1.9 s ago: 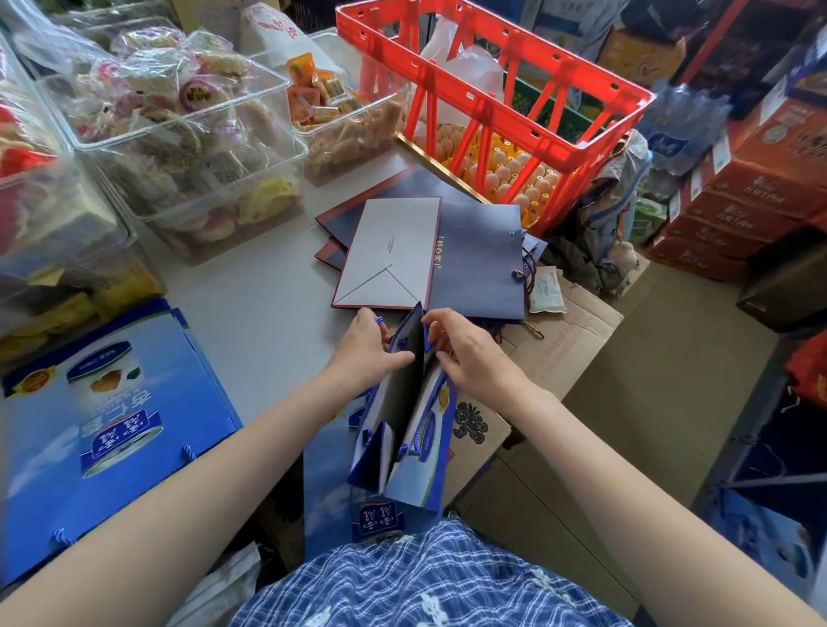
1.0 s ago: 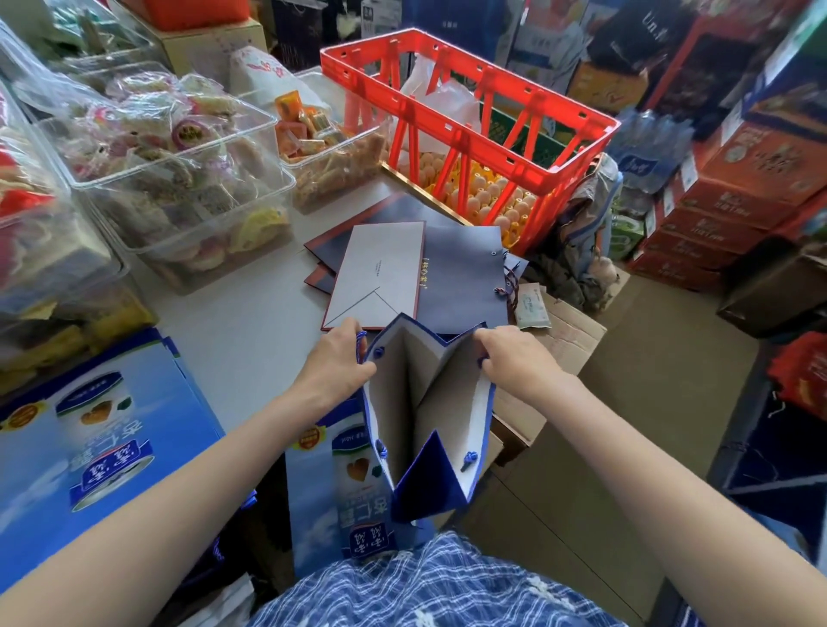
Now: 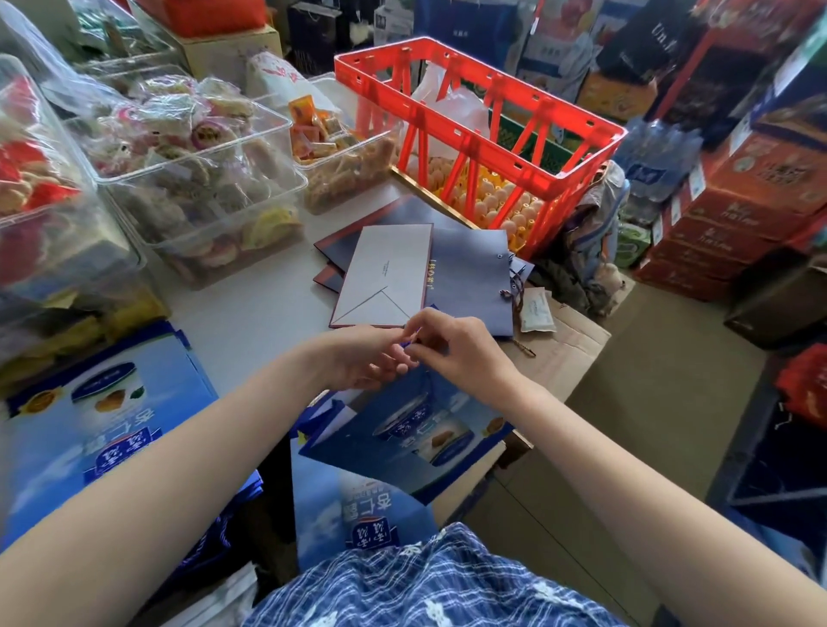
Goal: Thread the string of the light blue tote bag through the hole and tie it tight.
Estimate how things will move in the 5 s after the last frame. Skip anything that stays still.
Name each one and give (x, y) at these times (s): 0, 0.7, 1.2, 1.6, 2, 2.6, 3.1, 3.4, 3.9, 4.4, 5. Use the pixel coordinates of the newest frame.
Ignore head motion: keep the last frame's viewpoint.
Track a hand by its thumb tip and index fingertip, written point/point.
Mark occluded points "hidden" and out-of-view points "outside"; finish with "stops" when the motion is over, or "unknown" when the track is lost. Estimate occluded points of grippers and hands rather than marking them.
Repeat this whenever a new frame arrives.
light blue paper tote bag with rope handles: (407, 427) (391, 404) (385, 411) (385, 405) (391, 413) (382, 405) (380, 403) (377, 406) (376, 412) (372, 406) (385, 395)
left hand: (421, 334)/(413, 367) (398, 343)/(397, 344) (390, 329)/(387, 325) (396, 340)/(401, 336) (399, 337)/(411, 338) (405, 343)/(406, 340) (400, 340)/(401, 337) (387, 326)/(393, 327) (389, 327)/(400, 325) (373, 353)/(369, 324) (357, 373)/(352, 372)
right hand: (403, 348)/(403, 333) (410, 347)/(402, 339) (410, 327)/(399, 325) (409, 333)/(401, 336) (413, 336)/(402, 339) (408, 325)/(403, 326) (397, 346)/(396, 336) (384, 340)/(383, 322) (378, 363)/(384, 357) (406, 339)/(393, 353) (422, 323)/(427, 306)

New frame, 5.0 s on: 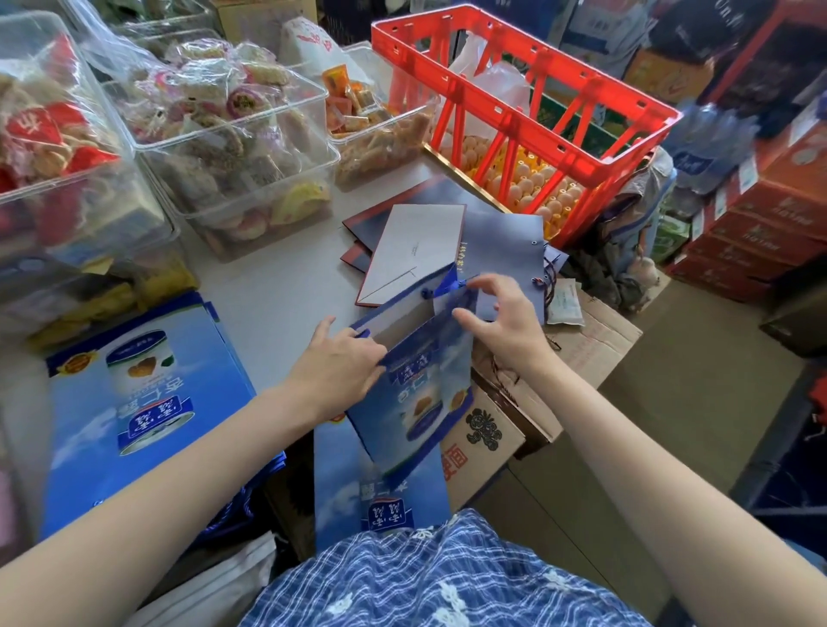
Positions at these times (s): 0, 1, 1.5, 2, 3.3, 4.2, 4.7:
light blue paper tote bag with rope handles: (413, 381) (408, 421) (418, 422) (417, 414) (387, 414) (430, 396) (417, 389)
left hand: (386, 357)/(380, 355) (375, 369)/(376, 363) (389, 377)/(386, 361) (392, 344)/(394, 325) (354, 309)/(364, 305) (407, 316)/(398, 307) (384, 286)/(378, 285)
right hand: (455, 311)/(462, 292) (395, 365)/(386, 365) (431, 329)/(424, 308) (419, 336)/(413, 316) (443, 295)/(441, 292) (429, 266)/(436, 263) (478, 254)/(477, 236)

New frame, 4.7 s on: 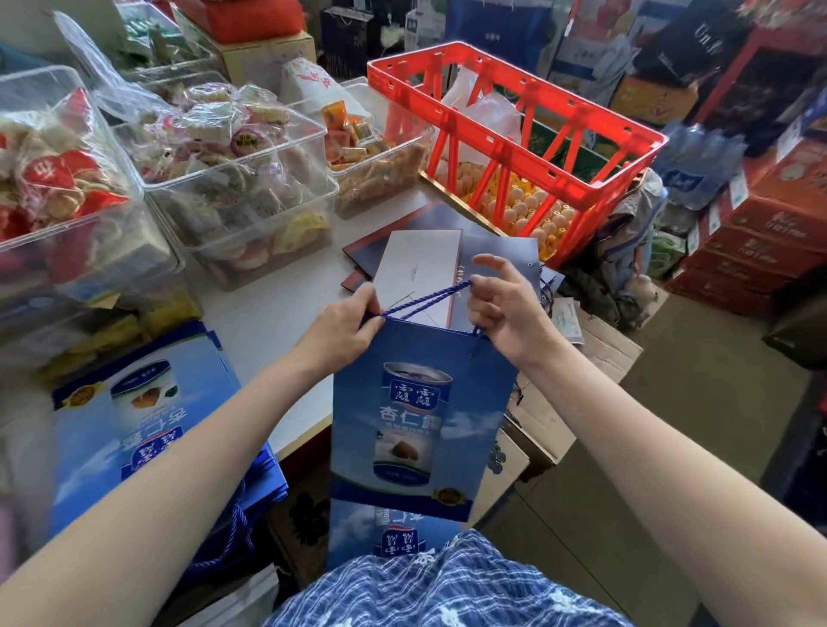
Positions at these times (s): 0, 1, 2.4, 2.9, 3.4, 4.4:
light blue paper tote bag with rope handles: (416, 416) (463, 296) (100, 450) (101, 448) (99, 446) (152, 428)
left hand: (381, 315)/(376, 314) (389, 340)/(374, 325) (127, 518)/(69, 493) (147, 530)/(92, 494) (148, 581)/(100, 490) (300, 538)/(327, 480)
right hand: (472, 282)/(471, 265) (574, 277)/(611, 225) (208, 469)/(242, 405) (220, 475)/(226, 426) (259, 502)/(226, 430) (403, 456)/(417, 410)

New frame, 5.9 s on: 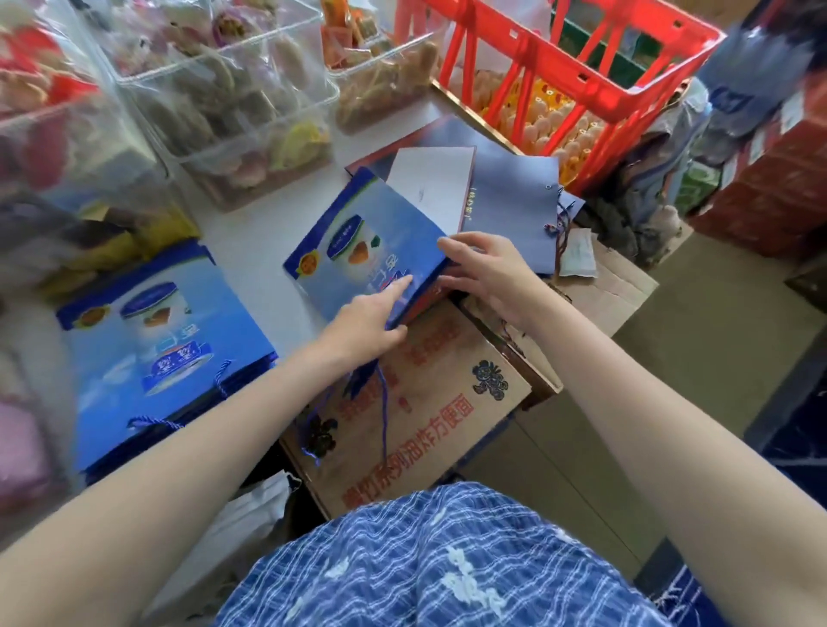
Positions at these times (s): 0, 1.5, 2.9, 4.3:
light blue paper tote bag with rope handles: (368, 259) (384, 359) (364, 342) (368, 350)
left hand: (408, 326)/(412, 274) (369, 278)/(391, 272) (386, 280)/(396, 261) (386, 279)/(391, 273)
right hand: (439, 240)/(436, 245) (437, 273)/(431, 262) (472, 227)/(457, 239) (425, 297)/(427, 304)

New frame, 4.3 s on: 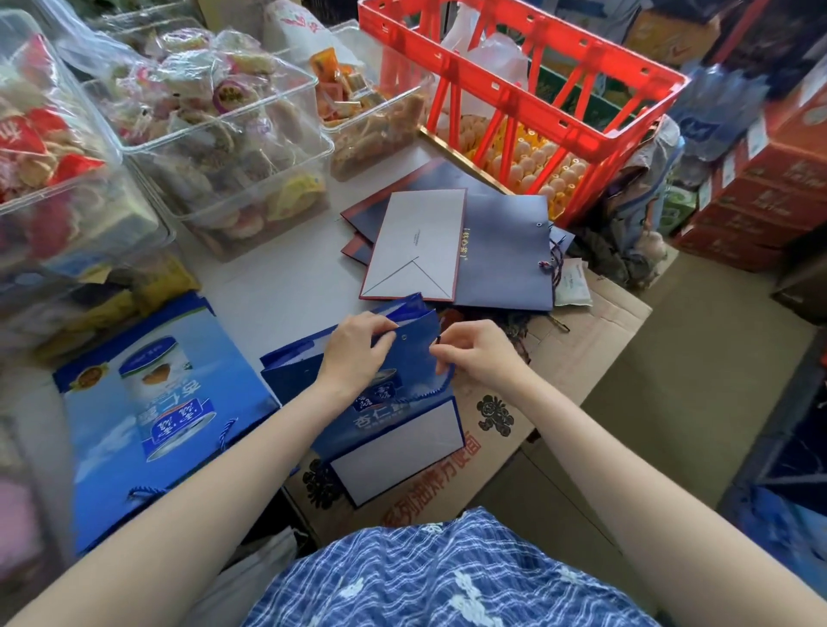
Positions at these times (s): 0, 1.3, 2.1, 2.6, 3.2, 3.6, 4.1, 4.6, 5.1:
light blue paper tote bag with rope handles: (375, 403) (379, 408) (391, 426) (389, 432) (414, 413) (450, 400) (430, 421) (419, 415) (419, 394)
left hand: (390, 330)/(394, 323) (402, 338)/(406, 320) (411, 354)/(414, 358) (407, 350)/(410, 350) (424, 349)/(421, 353) (419, 353)/(427, 322) (424, 353)/(430, 325) (366, 378)/(365, 363) (388, 352)/(388, 344)
right hand: (429, 347)/(432, 354) (406, 342)/(413, 354) (421, 367)/(423, 344) (428, 355)/(429, 353) (412, 360)/(420, 349) (494, 339)/(485, 344) (472, 353)/(494, 337) (552, 197)/(526, 182) (440, 346)/(444, 346)

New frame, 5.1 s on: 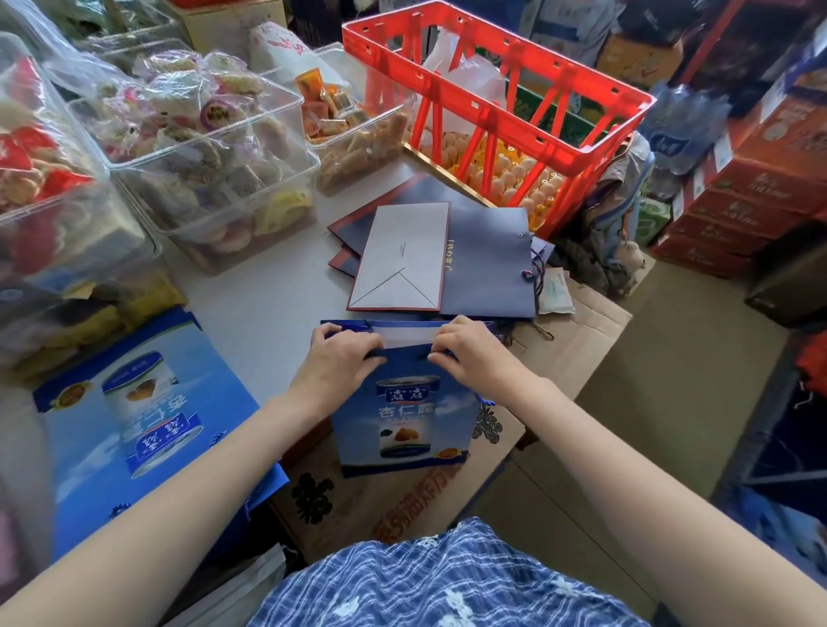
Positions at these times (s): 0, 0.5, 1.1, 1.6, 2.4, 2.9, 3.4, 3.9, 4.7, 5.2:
light blue paper tote bag with rope handles: (407, 401) (426, 420) (440, 417) (421, 407) (445, 378) (438, 374) (439, 375) (452, 380) (451, 381) (434, 382)
left hand: (376, 360)/(376, 352) (390, 333)/(393, 337) (400, 328)/(403, 333) (408, 349)/(413, 346) (410, 345)/(411, 338) (408, 333)/(412, 329) (407, 321)/(406, 311) (420, 329)/(412, 329) (411, 341)/(413, 337) (418, 324)/(402, 334)
right hand: (427, 353)/(430, 353) (421, 338)/(416, 331) (411, 338)/(412, 339) (408, 361)/(415, 324) (408, 359)/(413, 356) (422, 345)/(422, 358) (422, 347)/(423, 357) (420, 339)/(415, 334) (423, 307)/(420, 307) (417, 321)/(407, 319)

